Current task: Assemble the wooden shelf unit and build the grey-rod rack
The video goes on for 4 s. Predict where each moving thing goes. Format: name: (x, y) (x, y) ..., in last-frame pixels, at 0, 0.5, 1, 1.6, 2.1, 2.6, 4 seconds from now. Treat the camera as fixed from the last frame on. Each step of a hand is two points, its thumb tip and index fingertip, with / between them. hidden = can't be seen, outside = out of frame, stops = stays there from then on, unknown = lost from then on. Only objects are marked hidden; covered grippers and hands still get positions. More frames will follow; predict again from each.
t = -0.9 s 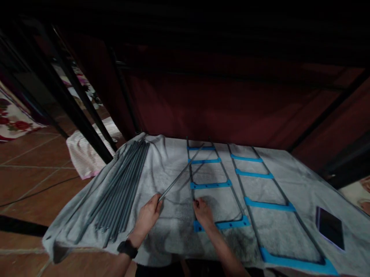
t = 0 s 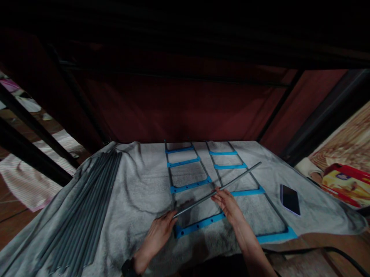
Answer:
grey metal rod: (209, 195) (265, 175) (272, 160) (255, 134) (246, 131) (238, 128) hidden
left hand: (175, 220)/(179, 214) (175, 219)/(173, 213) (165, 221)/(165, 211) (161, 222)/(161, 213) (162, 222)/(162, 212) (162, 222)/(161, 212) (161, 225)/(163, 213)
right hand: (217, 190)/(217, 191) (238, 181)/(238, 181) (235, 180)/(234, 180) (222, 164)/(222, 164) (218, 164)/(217, 165) (215, 164)/(215, 164) unknown

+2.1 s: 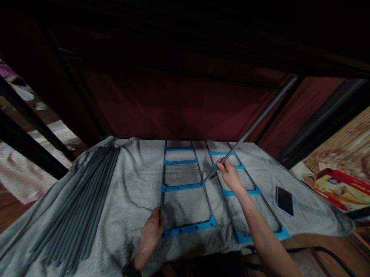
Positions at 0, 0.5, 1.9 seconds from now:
grey metal rod: (249, 132) (240, 129) hidden

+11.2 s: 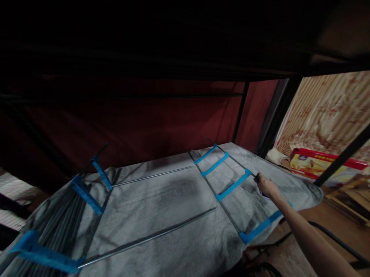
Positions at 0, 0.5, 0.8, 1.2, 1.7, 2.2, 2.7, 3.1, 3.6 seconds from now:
rack side frame with blue brackets: (233, 185) (236, 186) (238, 186) (222, 210) (226, 223) (243, 216) (236, 201) (224, 194) (222, 197)

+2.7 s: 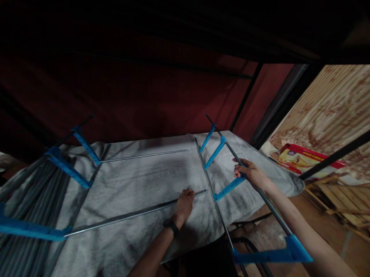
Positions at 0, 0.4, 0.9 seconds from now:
rack side frame with blue brackets: (230, 187) (218, 180) (216, 182)
right hand: (234, 165)/(232, 160) (218, 162)/(219, 156) (216, 165)/(216, 159)

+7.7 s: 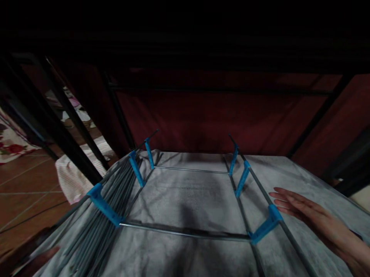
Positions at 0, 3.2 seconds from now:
right hand: (289, 199)/(279, 191) outside/(224, 267)

